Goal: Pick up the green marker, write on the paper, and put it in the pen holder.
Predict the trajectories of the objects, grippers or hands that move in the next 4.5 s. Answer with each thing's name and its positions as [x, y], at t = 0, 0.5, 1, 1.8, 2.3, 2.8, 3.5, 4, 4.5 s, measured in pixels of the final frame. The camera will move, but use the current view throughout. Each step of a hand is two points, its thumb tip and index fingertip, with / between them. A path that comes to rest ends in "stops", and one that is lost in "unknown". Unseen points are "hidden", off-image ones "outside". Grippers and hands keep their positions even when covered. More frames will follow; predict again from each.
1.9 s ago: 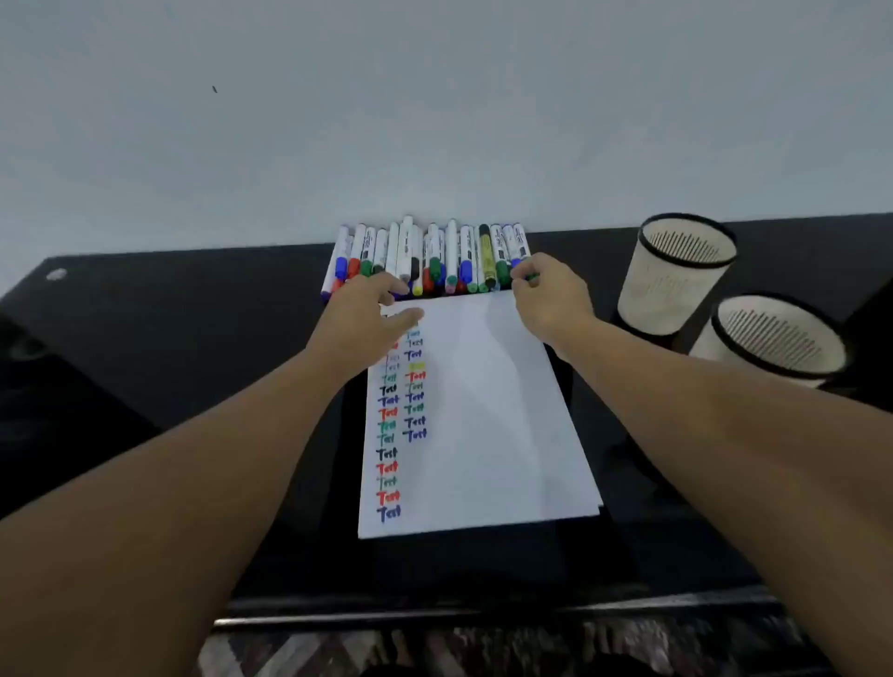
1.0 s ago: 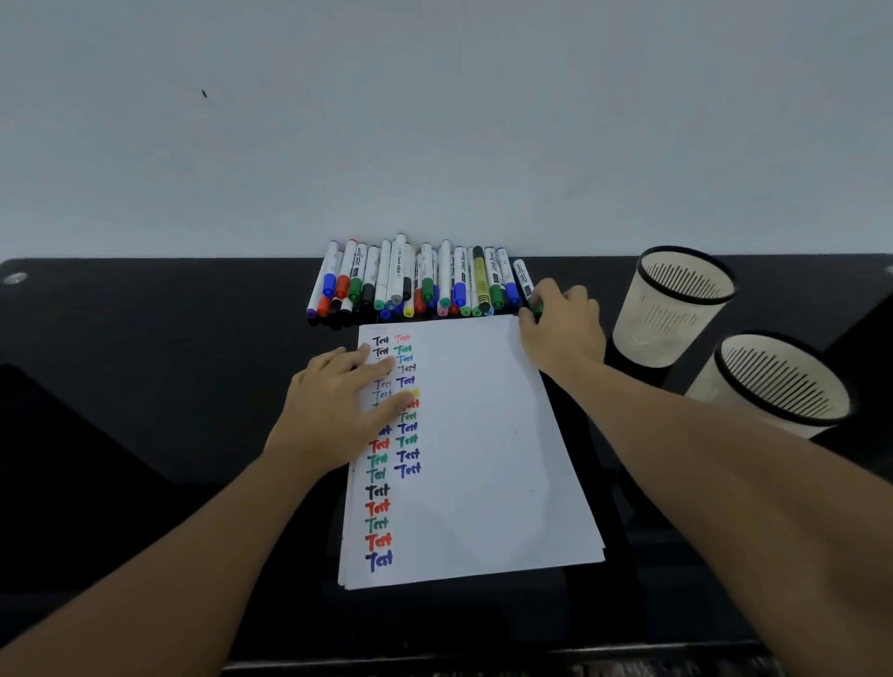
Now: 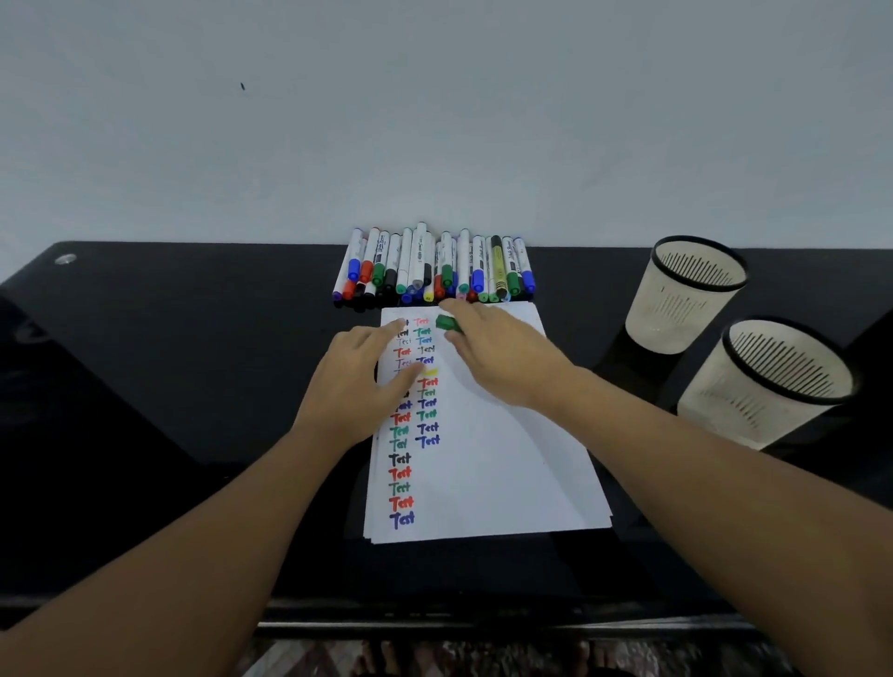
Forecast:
green marker: [460, 327] [440, 363] [438, 362] [475, 388] [498, 374] [503, 409] [505, 427] [498, 454] [494, 453]
green marker cap: [446, 322] [427, 362] [425, 361] [405, 375] [413, 395] [402, 402] [392, 396] [401, 402] [401, 401]
left hand: [418, 363]/[394, 317] [415, 375]/[413, 348] [414, 371]/[410, 349] [403, 381]/[401, 348] [414, 428]/[439, 396] [425, 449]/[419, 408] [423, 461]/[427, 405] [418, 453]/[420, 403] [414, 446]/[419, 402]
right hand: [448, 331]/[441, 305] [432, 361]/[433, 354] [432, 363]/[442, 368] [493, 363]/[455, 343] [481, 373]/[469, 366] [471, 398]/[459, 389] [461, 430]/[471, 427] [457, 454]/[462, 455] [454, 458]/[458, 459]

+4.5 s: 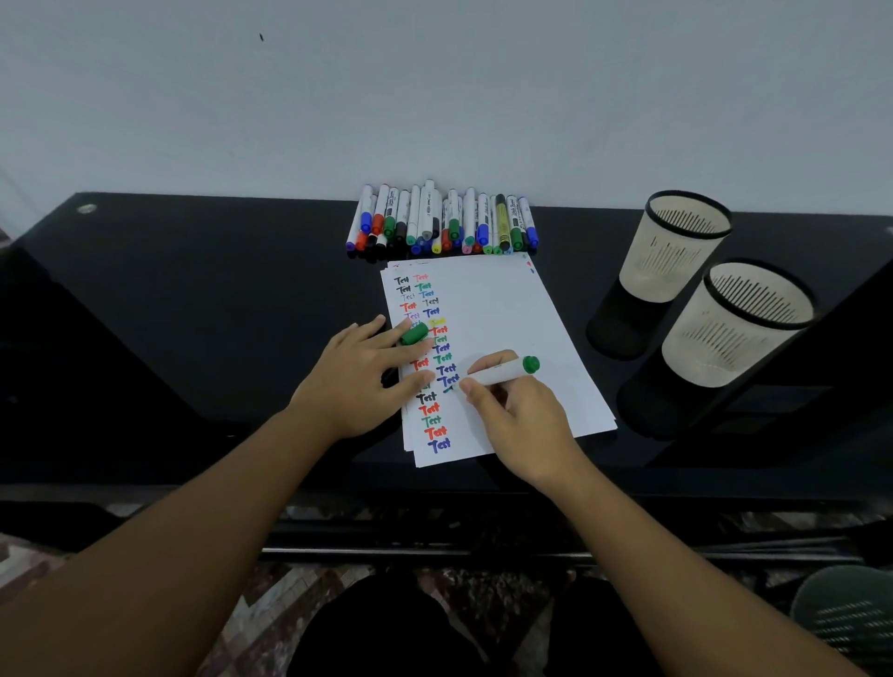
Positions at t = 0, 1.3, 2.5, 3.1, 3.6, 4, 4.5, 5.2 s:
green marker: [498, 373] [505, 373] [504, 372] [504, 362] [490, 345] [474, 340] [478, 330] [512, 303]
green marker cap: [414, 334] [413, 334] [413, 334] [409, 334] [421, 332] [430, 338] [457, 319] [503, 293]
left hand: [426, 371]/[429, 338] [427, 371]/[430, 338] [427, 372]/[430, 340] [413, 339]/[411, 323] [417, 341]/[420, 323] [424, 349]/[429, 328] [441, 357]/[417, 296] [457, 364]/[432, 323]
right hand: [463, 379]/[466, 379] [471, 375]/[475, 387] [470, 375]/[477, 387] [501, 392]/[485, 329] [491, 348]/[487, 335] [486, 344]/[469, 329] [472, 331]/[453, 293] [515, 322]/[479, 313]

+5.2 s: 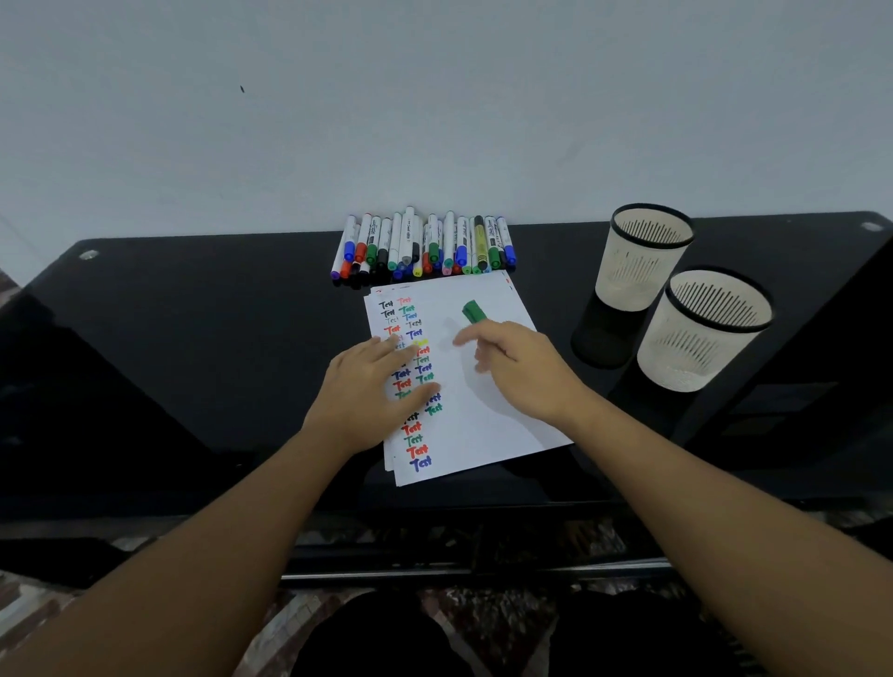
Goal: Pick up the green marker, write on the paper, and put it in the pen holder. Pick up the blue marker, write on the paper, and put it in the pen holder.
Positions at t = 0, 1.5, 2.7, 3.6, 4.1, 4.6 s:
green marker: [483, 322] hidden [674, 298] stops
blue marker: [505, 241] [505, 241] [503, 239] [523, 256] [452, 323] [429, 348]
blue marker cap: [509, 255] [509, 255] [509, 260] [531, 239] [441, 320] [418, 347]
left hand: [434, 384]/[412, 345] [443, 396]/[423, 345] [417, 362]/[405, 326] [419, 361]/[404, 324] [415, 359]/[394, 312] [408, 360]/[407, 326]
right hand: [488, 340]/[453, 333] [687, 260]/[698, 269] [517, 267]/[506, 251] [525, 242]/[526, 233] [441, 324]/[435, 314] [424, 344]/[436, 344]

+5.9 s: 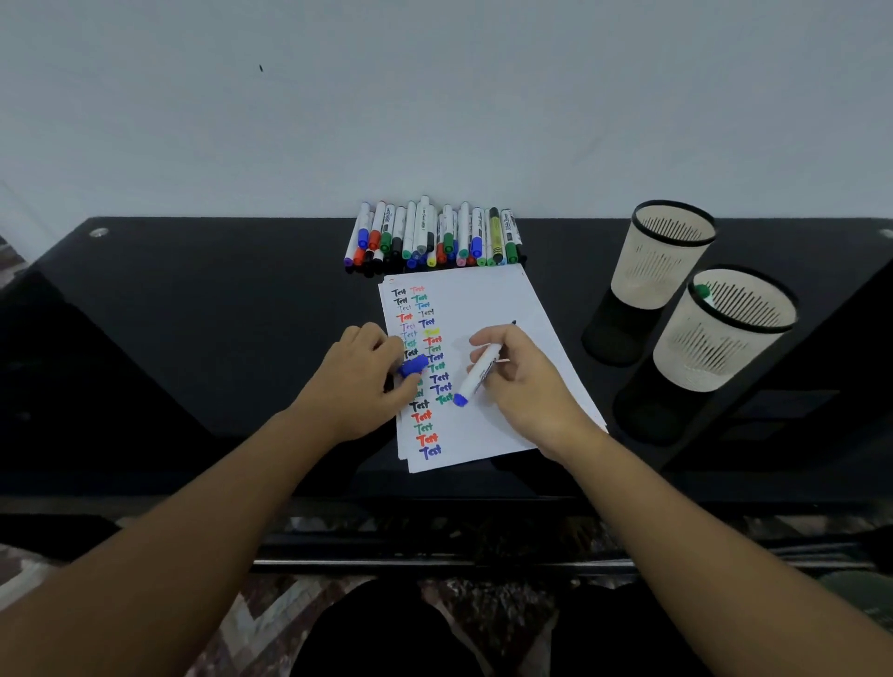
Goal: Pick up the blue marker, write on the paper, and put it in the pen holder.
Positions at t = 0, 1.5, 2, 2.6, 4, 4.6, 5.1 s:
blue marker: [480, 371] [490, 391] [491, 389] [496, 390] [500, 389] [516, 383] [492, 382]
left hand: [418, 376]/[398, 371] [440, 437]/[436, 362] [440, 438]/[437, 364] [440, 437]/[436, 363] [440, 436]/[437, 364] [435, 406]/[418, 325] [405, 365]/[404, 348]
right hand: [490, 370]/[468, 342] [458, 394]/[460, 394] [460, 393]/[462, 391] [464, 394]/[466, 411] [466, 391]/[473, 414] [485, 372]/[481, 366] [496, 370]/[477, 331]

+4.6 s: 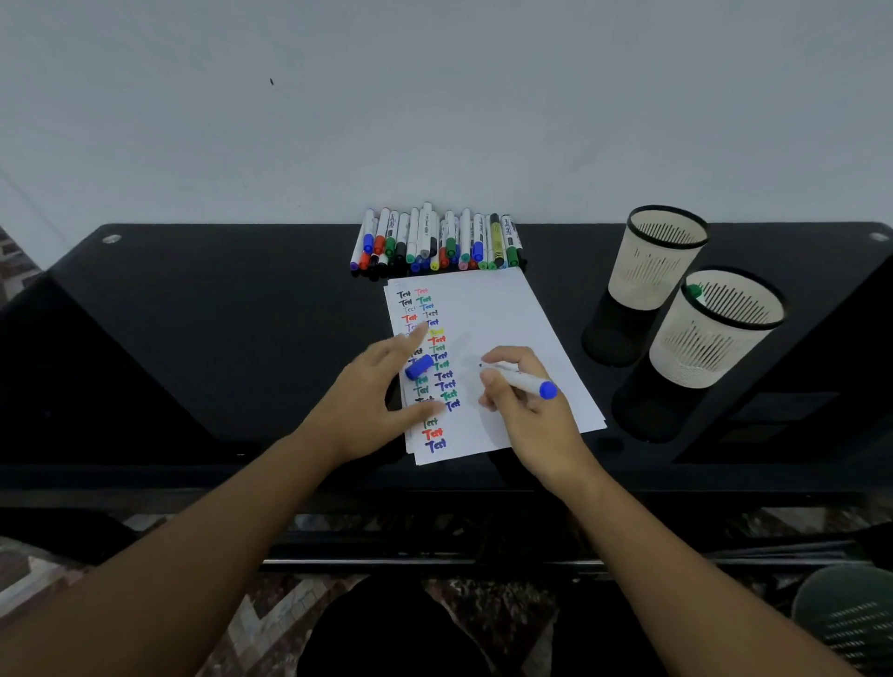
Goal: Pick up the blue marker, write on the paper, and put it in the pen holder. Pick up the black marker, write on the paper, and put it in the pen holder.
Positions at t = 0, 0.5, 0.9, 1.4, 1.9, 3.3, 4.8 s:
blue marker: [518, 378] [494, 378] [476, 362] [462, 363] [478, 329] [681, 196] [702, 299]
blue marker cap: [419, 367] [416, 358] [420, 355] [429, 361] [474, 323] [670, 266] hidden
left hand: [440, 402]/[423, 325] [410, 363]/[409, 347] [411, 362]/[412, 343] [415, 372]/[420, 347] [444, 389]/[423, 346] [457, 400]/[436, 348] [445, 370]/[424, 328]
right hand: [487, 369]/[484, 363] [498, 367]/[479, 330] [489, 364]/[480, 352] [466, 361]/[457, 344] [474, 350]/[447, 308] [673, 207]/[690, 259] [534, 275]/[524, 258]

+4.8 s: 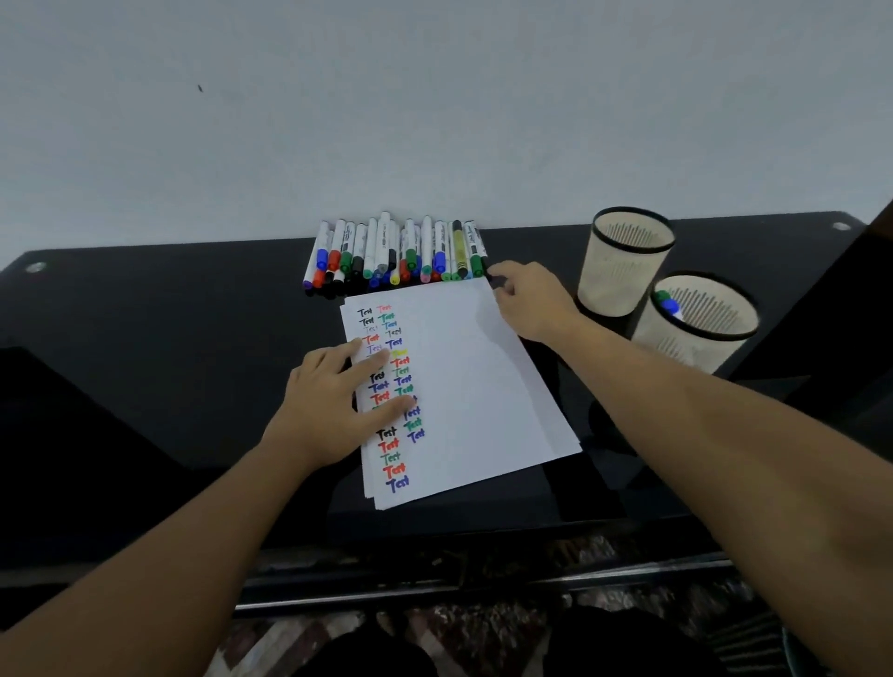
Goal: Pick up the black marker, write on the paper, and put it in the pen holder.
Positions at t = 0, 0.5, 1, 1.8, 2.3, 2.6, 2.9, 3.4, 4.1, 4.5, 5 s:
black marker: [481, 250] [486, 248] [501, 245] [443, 364] [409, 380] [406, 381] [427, 369] [460, 394] [480, 418] [482, 425] [475, 426]
black marker cap: [487, 265] [497, 268] [522, 250] [428, 362] [395, 379] [394, 381] [388, 374] [379, 379] [376, 391] stops
left hand: [405, 399]/[383, 351] [403, 394]/[386, 348] [402, 394]/[385, 348] [400, 395]/[376, 348] [389, 392]/[386, 363] [385, 390]/[386, 372] [381, 386]/[378, 369] [403, 408]/[420, 362] [416, 470]/[407, 386] [418, 486]/[407, 387] [419, 481]/[407, 386]
right hand: [498, 286]/[488, 268] [494, 277]/[500, 267] [517, 254]/[524, 243] [429, 366]/[429, 353] [408, 376]/[418, 375] [403, 380]/[423, 377] [423, 368]/[412, 336] [469, 393]/[455, 366] [433, 422]/[443, 418] [442, 431]/[446, 455] [434, 433]/[438, 440]

